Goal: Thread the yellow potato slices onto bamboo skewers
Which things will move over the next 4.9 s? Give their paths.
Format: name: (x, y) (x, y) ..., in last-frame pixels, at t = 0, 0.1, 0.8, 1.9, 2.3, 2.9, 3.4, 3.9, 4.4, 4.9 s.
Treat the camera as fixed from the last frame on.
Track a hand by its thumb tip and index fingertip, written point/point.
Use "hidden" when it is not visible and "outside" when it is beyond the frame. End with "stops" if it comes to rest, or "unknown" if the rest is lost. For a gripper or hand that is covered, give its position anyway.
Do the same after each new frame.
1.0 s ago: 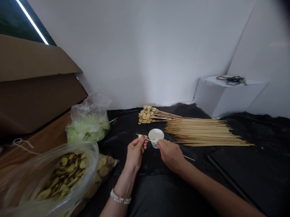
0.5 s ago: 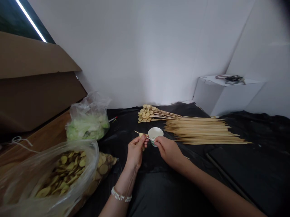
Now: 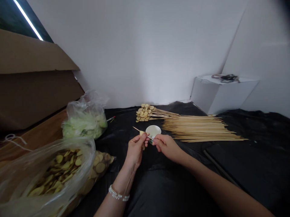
bamboo skewer: (154, 140) (153, 139) (155, 139) (162, 135) (158, 140) (156, 143) (159, 137) (160, 135) (159, 135) (158, 136)
yellow potato slice: (142, 133) (141, 133) (145, 135) (155, 129) (151, 138) (149, 142) (153, 134) (153, 132) (152, 133) (152, 135)
small yellow potato slice: hidden hidden hidden hidden hidden hidden hidden (151, 138) (140, 132) (134, 131)
handful of potato slices: hidden hidden hidden (148, 148) (148, 148) (148, 149) (148, 152) (147, 150) (138, 144) (134, 143)
left hand: (147, 134)/(149, 136) (146, 133)/(148, 135) (151, 136)/(152, 138) (145, 135)/(153, 135) (145, 134)/(155, 135) (145, 135)/(154, 135) (152, 137)/(153, 139) (150, 138)/(150, 137) (139, 133)/(139, 132) (133, 132)/(133, 129)
right hand: (155, 140)/(154, 146) (154, 140)/(154, 144) (156, 140)/(155, 142) (157, 137)/(157, 139) (153, 149)/(155, 148) (153, 152)/(157, 150) (153, 142)/(159, 142) (154, 138)/(155, 137) (158, 136)/(155, 136) (159, 137)/(155, 138)

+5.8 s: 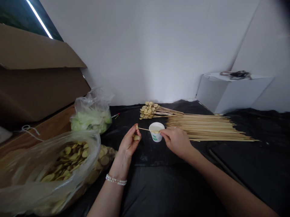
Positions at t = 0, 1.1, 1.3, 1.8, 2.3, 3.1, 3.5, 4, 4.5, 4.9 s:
right hand: (163, 134)/(161, 136) (162, 135)/(162, 138) (162, 136)/(161, 139) (162, 138)/(161, 140) (163, 137)/(162, 139) (163, 138)/(162, 140) (163, 140)/(161, 141) (164, 140)/(161, 141) (162, 140)/(161, 141) (161, 137)/(161, 139)

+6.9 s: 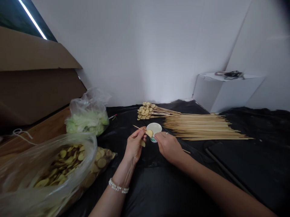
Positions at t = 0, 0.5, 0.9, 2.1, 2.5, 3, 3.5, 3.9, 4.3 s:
bamboo skewer: (156, 137) (157, 135) (155, 140) (161, 133) (160, 132) (158, 134) stops
yellow potato slice: (150, 133) (150, 132) (147, 137) (155, 129) (154, 129) (152, 132) stops
small yellow potato slice: (143, 128) (144, 128) (140, 134) (148, 124) (147, 125) (146, 129) (146, 130) stops
round yellow potato slice: hidden hidden hidden hidden (140, 129) (133, 127) (134, 127) (132, 127) (131, 126)
handful of potato slices: (143, 143) (143, 140) (142, 140) hidden (138, 140) (132, 140) stops
left hand: (146, 130)/(146, 128) (135, 127)/(145, 126) (138, 128)/(149, 125) (153, 135)/(154, 135) (140, 130)/(140, 128) (132, 128)/(134, 127) stops
right hand: (157, 137)/(155, 141) (155, 137)/(155, 140) (152, 142)/(152, 145) (156, 134)/(158, 137) (155, 134)/(156, 135) (159, 135)/(156, 137) stops

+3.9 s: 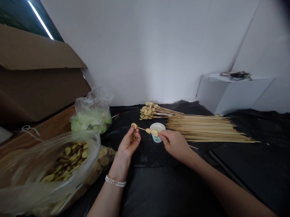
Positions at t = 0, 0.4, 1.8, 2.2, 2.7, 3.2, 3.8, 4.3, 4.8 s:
bamboo skewer: (161, 135) (160, 136) (160, 138) (159, 141) (159, 140) (159, 141) (160, 139) stops
right hand: (161, 136)/(159, 139) (161, 137)/(159, 140) (160, 138)/(159, 142) (159, 140)/(159, 145) (159, 140)/(160, 145) (159, 141)/(159, 147) (159, 140)/(159, 146) (160, 137)/(160, 140) (161, 137)/(160, 140)

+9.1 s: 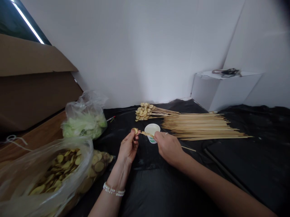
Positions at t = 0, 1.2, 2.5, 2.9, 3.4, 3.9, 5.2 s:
left hand: (135, 131)/(137, 130) (134, 131)/(135, 130) (140, 131)/(140, 132) (140, 131)/(140, 132) (128, 134)/(130, 129) (132, 134)/(132, 128) (137, 134)/(135, 129)

